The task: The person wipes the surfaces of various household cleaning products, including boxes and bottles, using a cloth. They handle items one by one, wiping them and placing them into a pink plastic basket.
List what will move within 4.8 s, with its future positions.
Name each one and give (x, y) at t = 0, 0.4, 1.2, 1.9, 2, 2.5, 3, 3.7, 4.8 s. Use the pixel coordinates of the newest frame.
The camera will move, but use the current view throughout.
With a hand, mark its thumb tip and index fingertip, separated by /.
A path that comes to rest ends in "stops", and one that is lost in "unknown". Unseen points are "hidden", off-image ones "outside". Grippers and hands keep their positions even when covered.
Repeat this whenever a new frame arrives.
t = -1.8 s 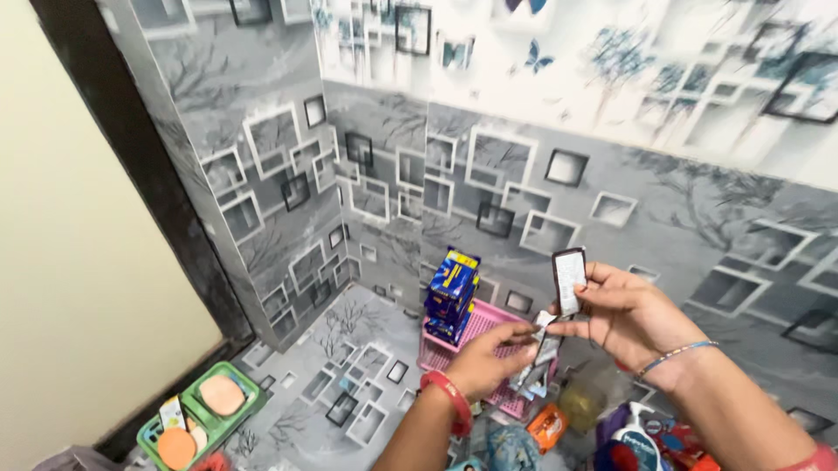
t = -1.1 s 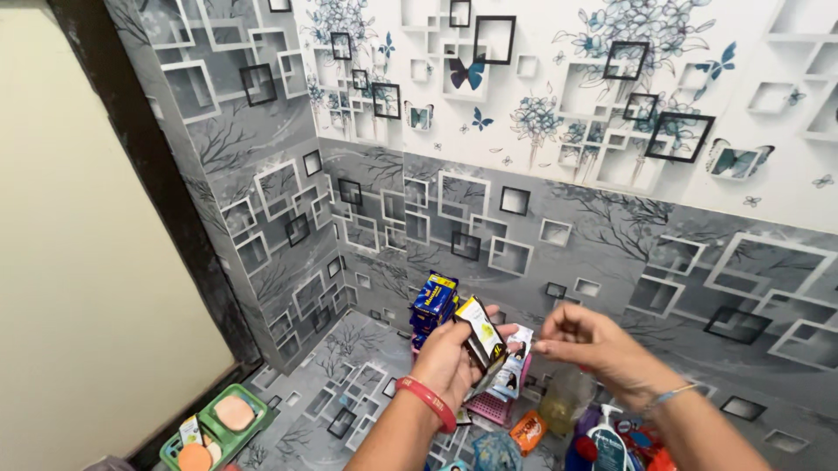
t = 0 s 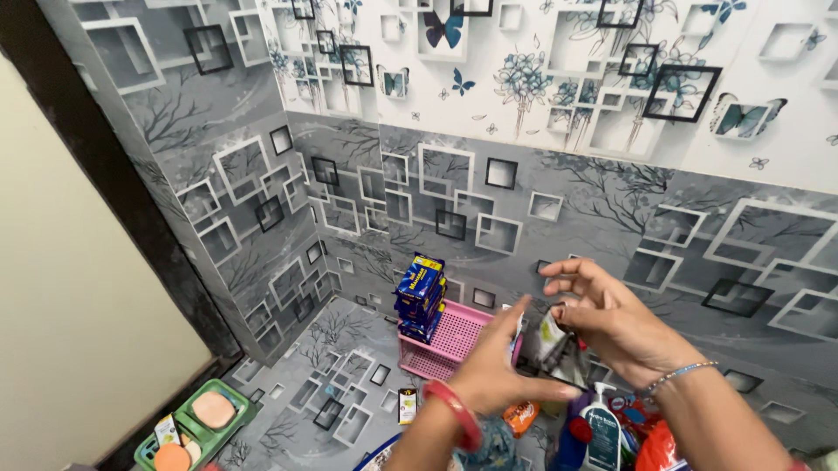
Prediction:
bunch of black, white and yellow sachets: (553, 343) (539, 327) (472, 332) (482, 346) (475, 358) (473, 335) (484, 343) (480, 337) (480, 337)
small stack of black, white and yellow sachets: hidden (435, 403) (435, 403) (435, 403) (435, 403) (435, 403) (435, 403) hidden (434, 425)
left hand: (562, 394)/(518, 297) (564, 359)/(536, 307) (450, 298)/(458, 293) (482, 352)/(468, 336) (475, 363)/(467, 351) (478, 353)/(465, 339) (486, 359)/(480, 346) (438, 364)/(439, 353) (413, 440)/(408, 428)
right hand: (555, 314)/(545, 274) (564, 297)/(549, 275) (490, 368)/(471, 322) (505, 356)/(498, 351) (502, 366)/(494, 365) (516, 385)/(523, 377) (507, 390)/(511, 381) (513, 395)/(518, 379) (447, 435)/(440, 413)

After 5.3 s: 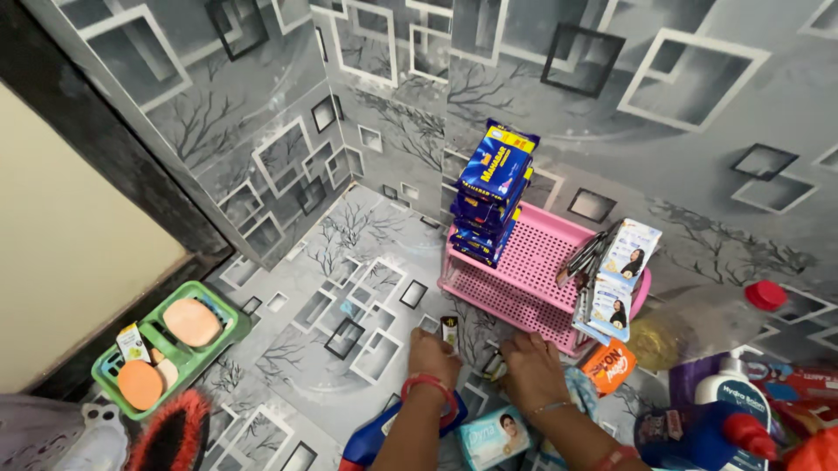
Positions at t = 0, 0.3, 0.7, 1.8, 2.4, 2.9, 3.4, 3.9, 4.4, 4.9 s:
bunch of black, white and yellow sachets: (585, 255) (585, 255) (585, 255) (585, 255) (585, 255) (585, 255) (585, 255) (585, 255) (587, 251) (600, 264)
single black, white and yellow sachet: (449, 332) (473, 316) (578, 299) hidden hidden hidden hidden hidden hidden hidden
small stack of black, white and yellow sachets: (495, 362) (567, 321) (669, 302) (670, 296) (592, 289) (595, 284) (611, 278) (641, 288) (627, 299) (627, 299)
left hand: (454, 356)/(449, 351) (476, 331)/(475, 318) (567, 317)/(579, 289) (600, 311)/(610, 274) (564, 292)/(573, 274) (596, 315)/(586, 283) (614, 308)/(600, 276) (650, 319)/(626, 280) (590, 287)/(573, 255) (578, 301)/(585, 249)
right hand: (503, 380)/(500, 345) (551, 320)/(567, 299) (689, 308)/(686, 278) (679, 303)/(708, 279) (623, 293)/(638, 280) (655, 331)/(650, 308) (625, 351)/(625, 307) (675, 333)/(670, 311) (667, 338)/(662, 293) (657, 349)/(660, 309)

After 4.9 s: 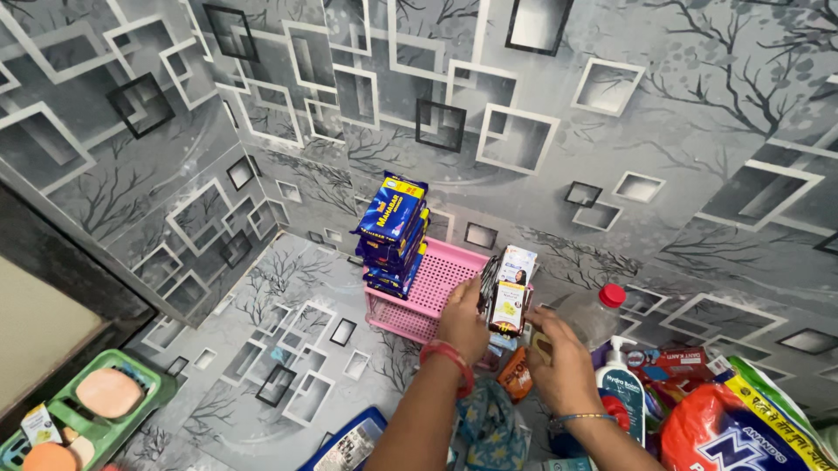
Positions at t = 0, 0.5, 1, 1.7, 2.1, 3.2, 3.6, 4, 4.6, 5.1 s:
bunch of black, white and yellow sachets: (487, 284) (485, 277) (461, 264) (519, 272) stops
orange soap packet: (516, 375) (516, 375) (516, 375) (516, 375) (516, 375) (516, 375) (517, 363) (517, 364) (501, 384) (501, 384)
blue cleaner bottle with red cap: (605, 419) (605, 419) (605, 419) (605, 419) (605, 419) (605, 419) (605, 419) (605, 419) (605, 419) (565, 447)
left hand: (474, 319)/(474, 273) (474, 305)/(467, 273) (458, 278)/(456, 271) (501, 320)/(478, 279) (510, 329)/(489, 279) (446, 305)/(446, 299) (441, 449)/(435, 406) (426, 426)/(430, 401) (482, 403)/(481, 378) (489, 431)/(493, 378)
right hand: (531, 350)/(529, 316) (532, 347)/(530, 317) (546, 327)/(545, 304) (529, 285)/(542, 271) (528, 285)/(541, 268) (546, 339)/(543, 337) (519, 405)/(504, 377) (502, 399)/(492, 368) (560, 394)/(561, 359) (560, 422)/(549, 407)

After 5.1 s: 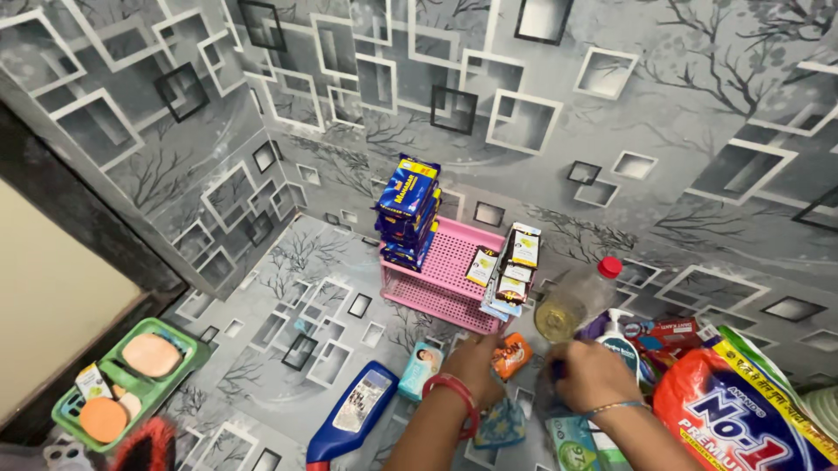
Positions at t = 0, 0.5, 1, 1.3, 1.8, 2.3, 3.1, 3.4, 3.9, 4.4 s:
turquoise soap pack: (420, 372) (420, 372) (398, 362) (403, 359) (405, 350) (406, 351) (405, 347) (404, 358) stops
blue cleaner bottle with red cap: (560, 373) (350, 316) (333, 320) (341, 324) stops
green soap box: (576, 445) (576, 445) (576, 445) (568, 444) (554, 444) (467, 362) stops
orange No-1 detergent bag: (721, 416) (721, 416) (721, 416) (721, 416) (721, 416) (721, 416) (721, 416) (713, 424) (697, 431) (691, 469)
white pump bottle with teal label: (618, 351) (618, 351) (618, 351) (618, 351) (618, 351) (618, 351) (618, 351) (618, 351) (618, 351) (623, 369)
left hand: (496, 389)/(500, 343) (382, 334)/(346, 309) (345, 334)/(319, 324) (366, 368)/(346, 369) (419, 373)/(413, 341) (415, 381)/(412, 342) (439, 366)/(428, 343) (574, 375)/(555, 361) (626, 397)/(611, 383) (651, 434)/(645, 388)
right hand: (561, 381)/(551, 368) (394, 331)/(387, 285) (417, 379)/(401, 333) (485, 373)/(474, 344) (573, 458)/(534, 391) (483, 393)/(464, 332) (710, 353)/(693, 322) (764, 403)/(750, 354) (726, 442)/(722, 426) (737, 465)/(710, 443)

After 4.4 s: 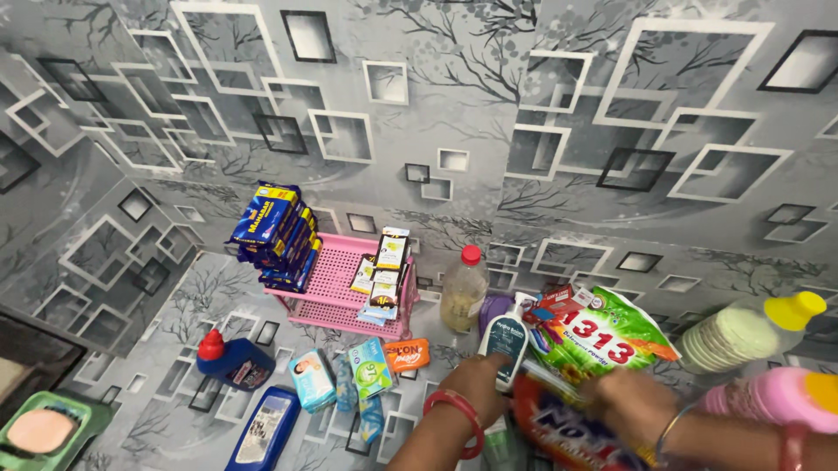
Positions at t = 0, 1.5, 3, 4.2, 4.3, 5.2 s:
turquoise soap pack: (313, 379) (313, 379) (325, 390) (322, 389) (318, 379) (338, 230)
blue patterned cloth: (360, 402) (360, 402) (336, 394) (308, 393) (310, 378) (254, 186)
orange soap packet: (407, 355) (385, 361) (393, 355) stops
orange No-1 detergent bag: (572, 427) (575, 366) stops
white pump bottle with teal label: (503, 347) (484, 351) stops
left hand: (512, 406)/(508, 363) (269, 428)/(254, 415) (332, 431)/(288, 378) (320, 399)/(303, 391) (309, 386)/(302, 387) (247, 228)/(292, 207)
right hand: (601, 414)/(581, 398) (397, 383)/(391, 348) (365, 391)/(364, 376) (328, 400)/(315, 373) (335, 379)/(327, 345) (265, 213)/(266, 148)

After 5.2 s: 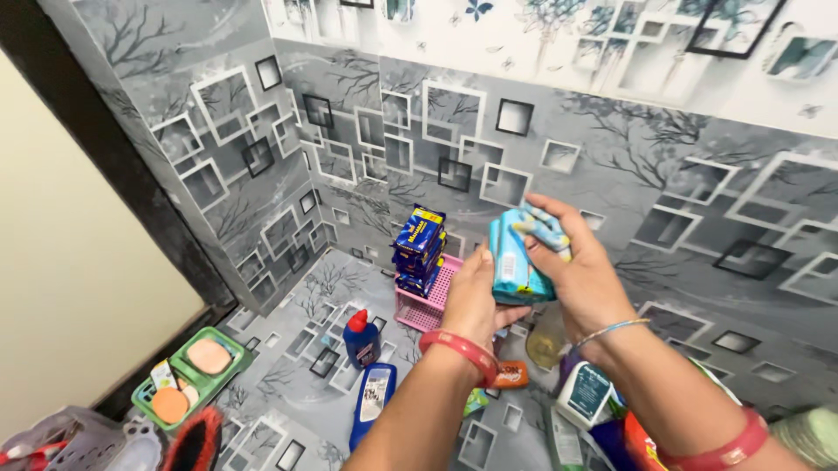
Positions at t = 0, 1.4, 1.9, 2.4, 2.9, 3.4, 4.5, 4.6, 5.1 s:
turquoise soap pack: (519, 259) (740, 245) (729, 219) (501, 235) (479, 207) (490, 228) (418, 169) (415, 184) (387, 166)
blue patterned cloth: (546, 230) outside outside (555, 193) (537, 181) (482, 150) (461, 102) (407, 110) (487, 213)
left hand: (486, 248)/(506, 238) (685, 216)/(743, 239) (739, 157)/(719, 191) (467, 198)/(514, 204) (437, 172)/(477, 184) (443, 185)/(487, 196) (423, 163)/(378, 149) (370, 136)/(387, 146) (347, 140)/(351, 147)
right hand: (525, 244)/(528, 200) outside/(813, 170) outside (554, 218)/(538, 160) (538, 209)/(521, 161) (479, 152)/(470, 163) (460, 137)/(436, 55) (416, 161)/(358, 85) (473, 169)/(457, 188)

